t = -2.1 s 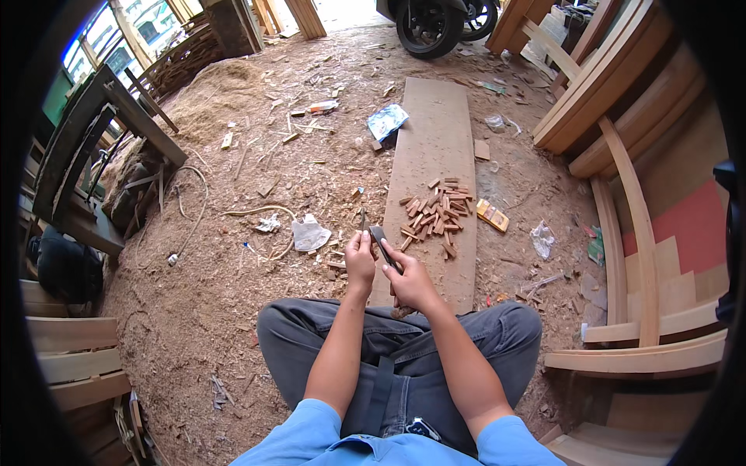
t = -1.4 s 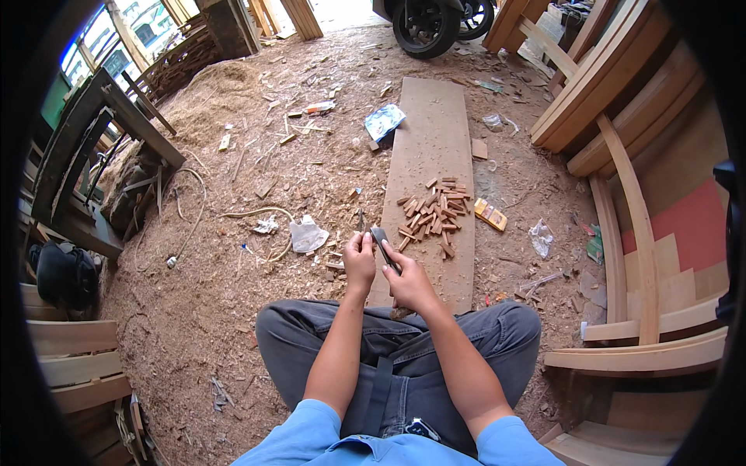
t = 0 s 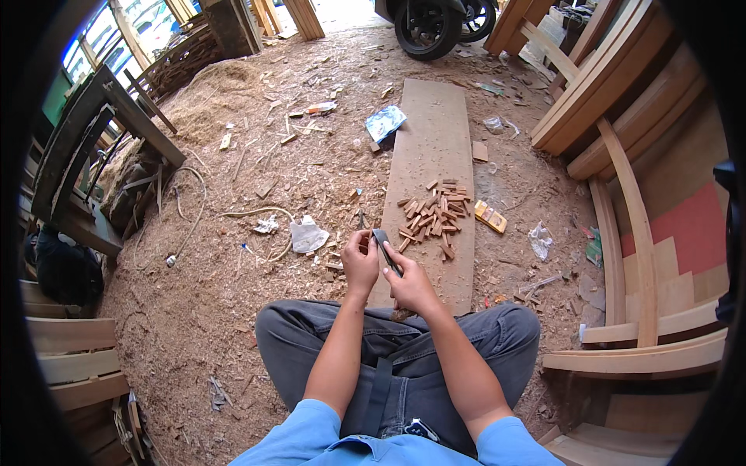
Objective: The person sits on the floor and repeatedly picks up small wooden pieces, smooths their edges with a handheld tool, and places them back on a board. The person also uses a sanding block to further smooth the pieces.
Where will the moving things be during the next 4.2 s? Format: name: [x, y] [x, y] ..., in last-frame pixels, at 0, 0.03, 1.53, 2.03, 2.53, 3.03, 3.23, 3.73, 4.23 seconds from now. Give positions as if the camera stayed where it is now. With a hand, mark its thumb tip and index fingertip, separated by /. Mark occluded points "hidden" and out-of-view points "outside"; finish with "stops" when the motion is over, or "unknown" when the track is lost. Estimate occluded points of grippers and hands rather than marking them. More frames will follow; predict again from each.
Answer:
chisel with frayed wooden handle: [394, 268] [394, 268] [418, 241] [422, 240] [421, 249] [418, 260] [413, 258] stops
small wooden piece: [369, 236] [370, 236] [389, 275] [389, 275] [389, 275] [396, 279] stops
left hand: [373, 238]/[371, 235] [374, 238]/[372, 235] [392, 275]/[384, 280] [387, 273]/[380, 274] [387, 273]/[380, 275] [394, 276]/[386, 277] stops
right hand: [385, 271]/[385, 245] [386, 269]/[387, 243] [424, 250]/[416, 246] [421, 247]/[431, 238] [421, 229]/[423, 240] [417, 234]/[413, 247] [417, 232]/[413, 245] [411, 233]/[408, 246] [409, 235]/[407, 248]

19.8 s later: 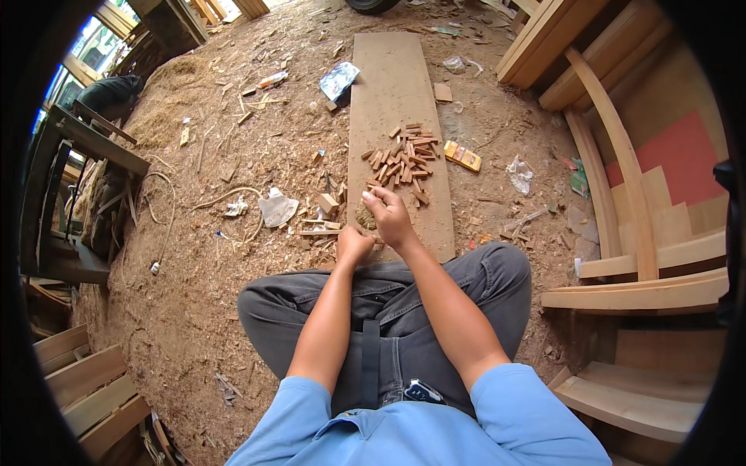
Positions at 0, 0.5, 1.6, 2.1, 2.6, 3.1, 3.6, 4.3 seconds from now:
chisel with frayed wooden handle: [368, 220] [368, 223] [362, 226] [361, 225] [361, 222] [370, 216] [404, 215] [421, 236]
small wooden piece: [377, 240] [378, 241] [372, 247] [371, 244] [372, 242] [372, 235] [346, 183] [335, 176]
left hand: [374, 238]/[363, 239] [373, 238]/[363, 241] [375, 243]/[363, 244] [372, 238]/[355, 240] [376, 239]/[360, 240] [370, 231]/[361, 238] [340, 190]/[343, 188] [342, 184]/[338, 177]
right hand: [364, 197]/[366, 209] [361, 196]/[362, 207] [358, 203]/[360, 215] [356, 200]/[358, 211] [358, 198]/[360, 209] [369, 189]/[371, 202] [404, 185]/[407, 193] [419, 243]/[419, 234]

